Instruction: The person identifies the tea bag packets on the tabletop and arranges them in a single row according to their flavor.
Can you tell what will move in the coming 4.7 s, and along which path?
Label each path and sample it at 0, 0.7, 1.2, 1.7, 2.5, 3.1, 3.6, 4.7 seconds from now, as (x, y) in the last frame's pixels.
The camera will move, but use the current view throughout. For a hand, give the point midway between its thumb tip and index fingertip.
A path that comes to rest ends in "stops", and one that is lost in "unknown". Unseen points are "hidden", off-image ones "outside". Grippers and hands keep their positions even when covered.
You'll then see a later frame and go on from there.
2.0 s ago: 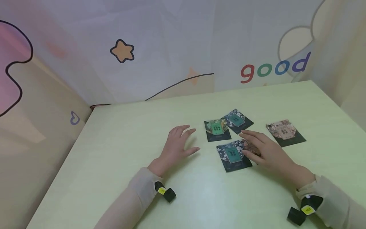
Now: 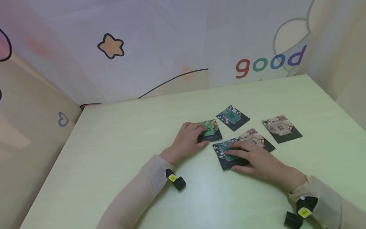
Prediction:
green floral tea packet: (209, 131) (198, 136) (191, 142) (185, 149) (175, 158) (171, 162) stops
blue floral tea packet: (230, 153) (230, 153) (230, 153) (230, 153) (230, 153) (230, 153) (229, 153) (215, 153)
left hand: (209, 134) (198, 139) (192, 145) (185, 152) (176, 160) (172, 165) stops
right hand: (228, 157) (227, 157) (227, 157) (227, 157) (227, 157) (227, 157) (226, 157) (210, 156)

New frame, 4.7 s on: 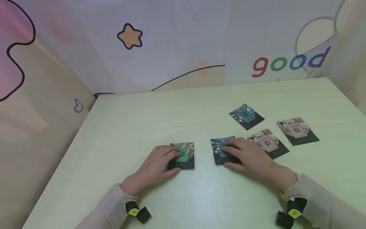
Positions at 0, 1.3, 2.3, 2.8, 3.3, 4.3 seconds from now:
blue floral tea packet: (226, 150) (207, 155) stops
right hand: (221, 153) (204, 157) (222, 136) (235, 123) (238, 121) (236, 124)

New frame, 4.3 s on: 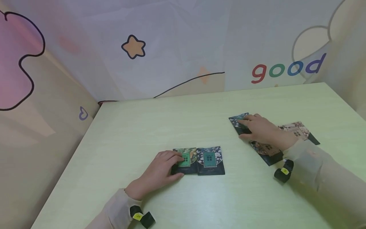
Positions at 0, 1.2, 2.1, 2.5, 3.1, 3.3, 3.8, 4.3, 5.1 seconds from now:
blue floral tea packet: (244, 125) (233, 135) (231, 144) (233, 149) (235, 156) (236, 158) stops
right hand: (237, 129) (226, 137) (226, 146) (227, 151) (229, 158) (229, 159) (230, 162) (235, 157) (254, 147)

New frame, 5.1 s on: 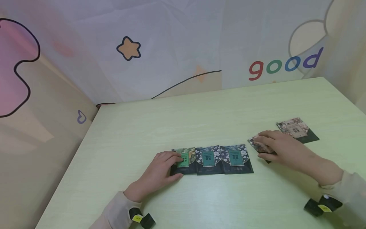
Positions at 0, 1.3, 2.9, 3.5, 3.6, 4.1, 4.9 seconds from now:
pink floral tea packet: (268, 147) (266, 148) (264, 157) stops
right hand: (253, 145) (256, 151) (255, 157) (255, 158) (256, 158) (256, 158) (270, 139)

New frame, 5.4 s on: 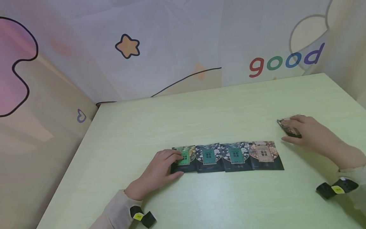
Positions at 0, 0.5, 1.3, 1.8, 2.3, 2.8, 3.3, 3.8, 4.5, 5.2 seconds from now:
pink floral tea packet: (298, 128) (298, 128) (298, 132) (297, 135) (296, 141) (295, 146) (293, 150) (293, 152) stops
right hand: (278, 130) (281, 129) (283, 132) (283, 135) (282, 140) (280, 144) (281, 146) (281, 148) stops

